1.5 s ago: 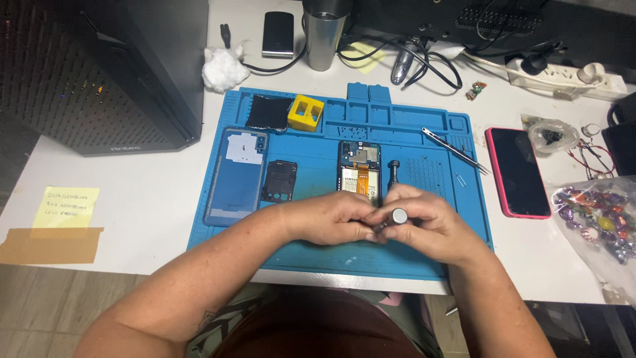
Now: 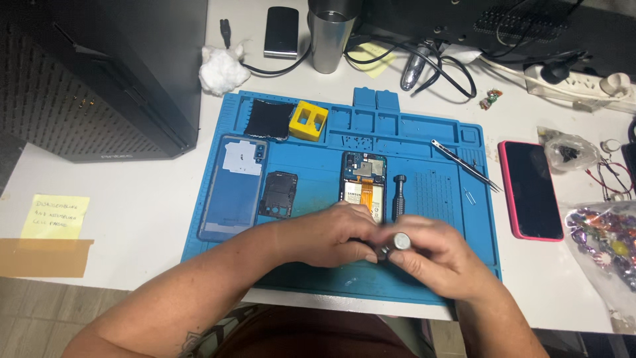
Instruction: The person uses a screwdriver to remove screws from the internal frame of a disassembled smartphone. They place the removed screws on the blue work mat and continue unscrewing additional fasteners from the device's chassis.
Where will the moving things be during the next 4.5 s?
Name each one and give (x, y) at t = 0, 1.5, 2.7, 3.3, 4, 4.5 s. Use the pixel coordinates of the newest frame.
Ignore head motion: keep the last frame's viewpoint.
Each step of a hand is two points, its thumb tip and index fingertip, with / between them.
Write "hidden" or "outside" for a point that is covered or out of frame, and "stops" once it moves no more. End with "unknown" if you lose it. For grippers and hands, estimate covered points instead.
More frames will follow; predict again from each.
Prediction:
silver precision screwdriver: (396, 244) (480, 213) (425, 202) (433, 201) (438, 204) (412, 217)
opened smartphone chassis with exposed battery: (363, 197) (363, 197) (364, 221) (363, 222) (381, 211) (366, 223)
left hand: (377, 260)/(378, 255) (333, 259)/(357, 259) (343, 202)/(389, 214) (344, 210)/(362, 200) (381, 199)/(371, 186) (364, 207)/(361, 191)
right hand: (387, 257)/(377, 238) (476, 207)/(474, 206) (412, 210)/(404, 201) (412, 209)/(408, 198) (409, 203)/(415, 194) (396, 224)/(397, 216)

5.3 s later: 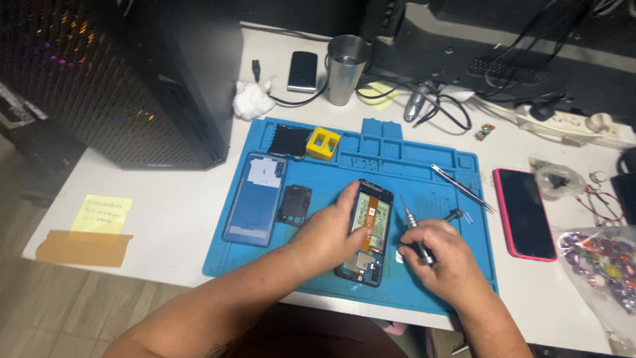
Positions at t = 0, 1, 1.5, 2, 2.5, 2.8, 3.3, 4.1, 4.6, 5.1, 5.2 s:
silver precision screwdriver: (415, 235) (410, 218) stops
black plastic motherboard cover: (294, 205) (351, 224) (381, 266) (375, 243) (362, 266) (363, 266) (363, 266) (364, 265) (362, 265) (379, 272) (381, 271)
left hand: (369, 229)/(354, 179) (346, 235)/(347, 223) (371, 261)/(375, 250) (366, 257)/(367, 235) (352, 281)/(356, 241) (355, 282)/(355, 243) (353, 278)/(356, 251) (349, 281)/(362, 257) (343, 264)/(352, 259) (372, 274)/(364, 275) (369, 280)/(363, 281)
right hand: (403, 249)/(405, 241) (406, 248)/(414, 224) (391, 258)/(387, 234) (384, 252)/(389, 229) (374, 265)/(370, 250) (373, 263)/(376, 247) (381, 288)/(383, 261) (382, 290)/(382, 262) (379, 291)/(381, 265) (378, 289)/(381, 264) (399, 270)/(400, 251)

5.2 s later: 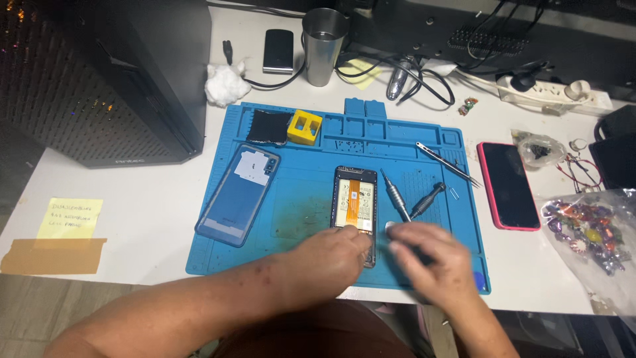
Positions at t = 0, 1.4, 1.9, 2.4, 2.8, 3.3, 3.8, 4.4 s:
silver precision screwdriver: (396, 197) (422, 135) (414, 135) (417, 135) (427, 146) (410, 174) (410, 175) (419, 182)
black plastic motherboard cover: (370, 254) hidden hidden hidden (349, 235) stops
left hand: (358, 263)/(353, 265) (372, 276)/(371, 263) (366, 276)/(370, 263) (374, 276)/(369, 261) (355, 201)/(361, 189) (357, 201)/(364, 194) (356, 206)/(360, 197) (340, 198)/(343, 199)
right hand: (388, 251)/(388, 232) (411, 141)/(411, 137) (399, 142)/(401, 138) (403, 141)/(405, 138) (417, 153)/(416, 146) (401, 186)/(398, 177) (399, 187)/(396, 180) (409, 198)/(407, 188)

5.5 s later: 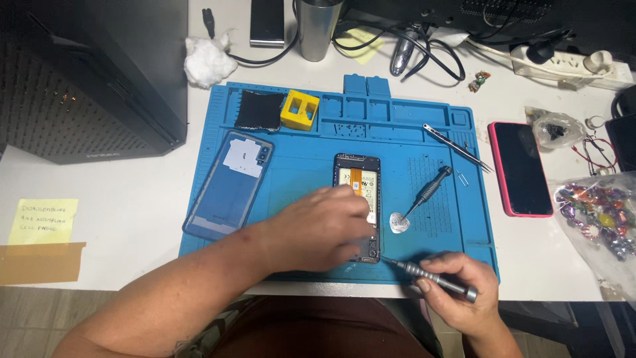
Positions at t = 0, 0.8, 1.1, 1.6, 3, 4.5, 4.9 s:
silver precision screwdriver: (433, 278) (429, 283) (429, 285) (428, 284) (432, 278) (417, 255) (417, 248)
left hand: (359, 243)/(361, 238) (359, 262)/(371, 252) (358, 260)/(368, 254) (362, 255)/(366, 264) (359, 251)/(374, 266) (388, 263)/(391, 254) (395, 266)/(391, 256)
right hand: (421, 282)/(426, 269) (417, 285)/(423, 276) (415, 287)/(422, 278) (414, 286)/(421, 278) (413, 278)/(420, 272) (403, 268)/(390, 252) (388, 264)/(403, 250)

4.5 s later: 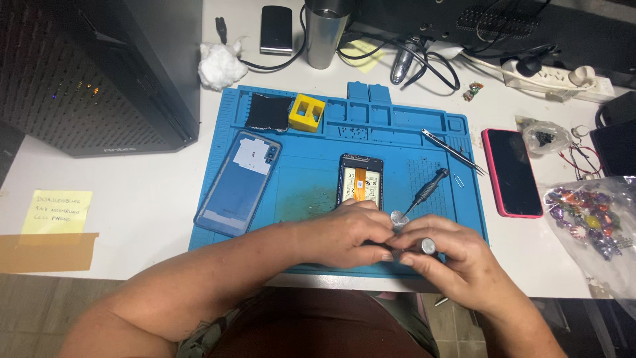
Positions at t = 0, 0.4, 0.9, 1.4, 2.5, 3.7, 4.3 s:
silver precision screwdriver: (417, 247) (417, 241) (407, 235) (409, 241) (411, 244) (409, 241) (425, 243)
left hand: (389, 258)/(391, 250) (396, 260)/(392, 252) (394, 265)/(395, 249) (393, 270)/(396, 251) (392, 268)/(389, 250) (390, 258)/(389, 252) (355, 251)/(356, 250)
right hand: (404, 259)/(392, 245) (390, 257)/(404, 244) (389, 250)/(413, 252) (386, 260)/(400, 248) (380, 266)/(400, 246) (393, 259)/(399, 239) (391, 259)/(411, 246)

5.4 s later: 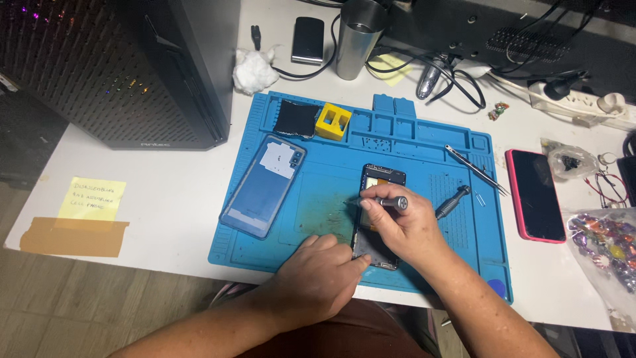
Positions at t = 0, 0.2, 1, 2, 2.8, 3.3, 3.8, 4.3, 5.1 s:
silver precision screwdriver: (385, 202) (385, 203) (400, 227) (398, 238) (401, 256) (406, 248) (426, 240) (405, 239) (388, 242)
left hand: (358, 275)/(368, 260) (357, 275)/(369, 261) (350, 248)/(355, 230) (350, 248)/(350, 241) (351, 249)/(352, 248) (348, 252)/(351, 235) (335, 255)/(348, 251) (336, 249)/(358, 248) (331, 247)/(354, 253)
right hand: (366, 203)/(363, 195) (366, 204)/(363, 195) (399, 224)/(384, 222) (391, 237)/(381, 233) (381, 256)/(378, 248) (390, 252)/(385, 241) (411, 248)/(407, 236) (387, 247)/(382, 236) (364, 253)/(365, 238)

